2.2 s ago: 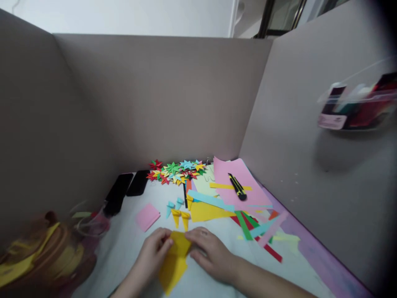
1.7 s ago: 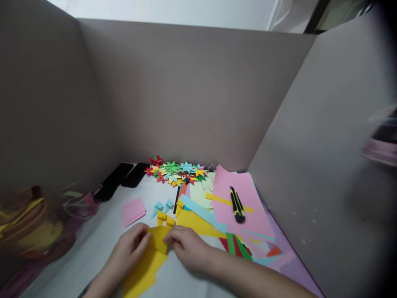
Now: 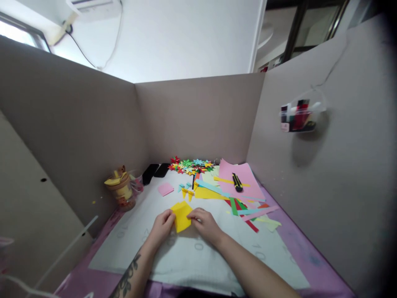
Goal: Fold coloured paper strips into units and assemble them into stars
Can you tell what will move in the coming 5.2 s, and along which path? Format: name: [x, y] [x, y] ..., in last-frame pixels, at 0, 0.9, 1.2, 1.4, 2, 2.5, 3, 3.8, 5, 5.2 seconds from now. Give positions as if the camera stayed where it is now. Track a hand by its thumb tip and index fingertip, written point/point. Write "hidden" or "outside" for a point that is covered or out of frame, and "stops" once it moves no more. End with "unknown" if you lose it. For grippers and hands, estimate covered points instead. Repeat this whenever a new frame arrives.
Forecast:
small yellow paper square: [182, 215] [182, 212] [183, 212] [187, 212] [186, 213] [189, 214] stops
fanned yellow paper sheets: [182, 221] [181, 218] [181, 218] [183, 216] [182, 210] stops
left hand: [176, 214]/[174, 223] [174, 212]/[174, 208] [174, 214]/[174, 213] [175, 211]/[176, 208] [184, 216]/[181, 213] [186, 218]/[183, 214] [187, 217]/[186, 215] [189, 218]/[183, 224] stops
right hand: [193, 218]/[186, 218] [191, 220]/[188, 222] [199, 219]/[194, 219] [202, 218]/[197, 219] [195, 217]/[193, 218] [195, 214]/[198, 216] [196, 213]/[198, 215] [195, 212]/[198, 209] [196, 211]/[198, 205] [195, 211]/[198, 206]

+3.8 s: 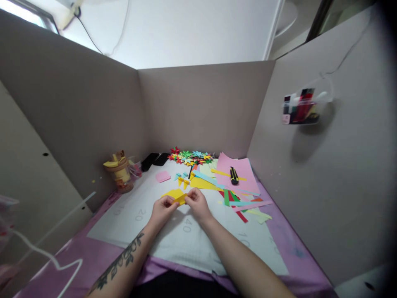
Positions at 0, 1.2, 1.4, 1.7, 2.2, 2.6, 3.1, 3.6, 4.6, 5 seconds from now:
left hand: [179, 203]/[173, 208] [178, 203]/[175, 207] [178, 203]/[174, 207] [178, 203]/[175, 202] [182, 206]/[179, 198] [180, 204]/[177, 198] [181, 204]/[176, 198] [179, 205]/[176, 199] [171, 201]/[171, 196] [171, 199]/[171, 195]
right hand: [186, 198]/[189, 196] [187, 197]/[190, 193] [186, 197]/[189, 193] [187, 197]/[189, 194] [186, 197]/[189, 196] [183, 199]/[186, 191] [184, 197]/[186, 200] [186, 196]/[188, 193] [182, 211]/[175, 208] [184, 205]/[178, 206]

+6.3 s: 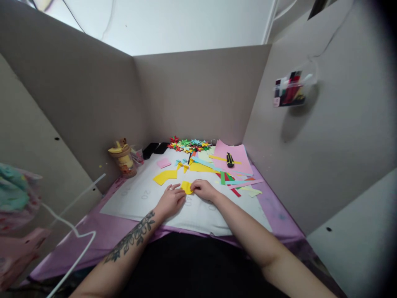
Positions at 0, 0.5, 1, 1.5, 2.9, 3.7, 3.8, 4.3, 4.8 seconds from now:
right hand: [195, 190]/[191, 192] [194, 192]/[191, 193] [194, 190]/[192, 192] [191, 187]/[191, 189] [191, 186]/[192, 189] [197, 185]/[192, 184] [196, 188]/[190, 189] [191, 194]/[187, 196] [191, 191]/[186, 190]

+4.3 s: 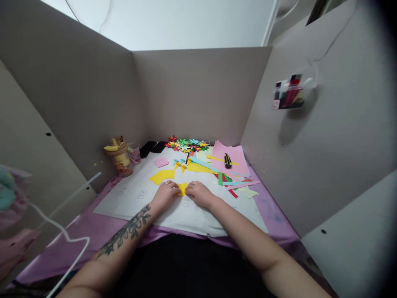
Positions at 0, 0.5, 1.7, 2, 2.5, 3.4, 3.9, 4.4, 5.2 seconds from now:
left hand: [179, 194]/[182, 194] [176, 194]/[183, 195] [182, 205]/[186, 203] [181, 205]/[187, 196] [181, 205]/[188, 198] [182, 204]/[186, 197] [181, 203]/[187, 197] [176, 200]/[182, 199] [178, 193]/[178, 196]
right hand: [188, 194]/[184, 196] [188, 191]/[184, 190] [187, 189]/[186, 191] [186, 189]/[186, 191] [186, 189]/[186, 191] [186, 191]/[188, 183] [191, 192]/[186, 193] [189, 198]/[187, 201] [189, 199]/[183, 200]

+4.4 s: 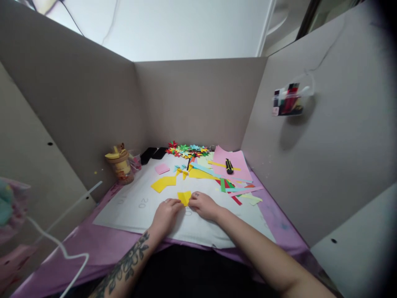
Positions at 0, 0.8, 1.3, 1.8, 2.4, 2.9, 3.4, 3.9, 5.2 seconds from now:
small yellow paper square: [185, 198] [185, 198] [186, 197] [186, 197] [185, 197] [183, 198] [183, 197] [185, 195] [185, 186]
left hand: [179, 209]/[184, 207] [181, 201]/[181, 204] [182, 199]/[181, 202] [182, 199]/[180, 202] [180, 199]/[179, 198] [177, 199]/[178, 198] [176, 198]/[178, 197] [184, 197]/[184, 193] [180, 191]/[179, 195]
right hand: [192, 206]/[190, 209] [193, 207]/[186, 208] [193, 207]/[188, 209] [192, 207]/[186, 208] [188, 207]/[181, 206] [190, 205]/[186, 209] [194, 203]/[187, 206] [197, 201]/[185, 198] [193, 181]/[193, 179]

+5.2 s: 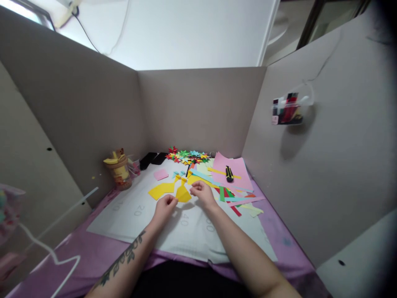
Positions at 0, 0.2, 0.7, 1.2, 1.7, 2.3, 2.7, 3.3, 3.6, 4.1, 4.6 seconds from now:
small yellow paper square: [183, 194] [179, 192] [180, 203] [183, 206] stops
left hand: [177, 200]/[176, 204] [175, 197]/[176, 203] [174, 211]/[181, 204] [179, 220]/[187, 218] [179, 222]/[188, 217] [180, 221]/[187, 221] [180, 221]/[188, 212] [182, 221]/[187, 217] stops
right hand: [191, 189]/[191, 187] [185, 199]/[183, 193] [182, 207]/[182, 210] [187, 210]/[187, 211] [188, 208]/[187, 208] [187, 204]/[188, 205] [187, 203]/[187, 205] [186, 203]/[186, 204] [186, 202]/[186, 204] [189, 197]/[192, 194] [191, 211]/[184, 214]

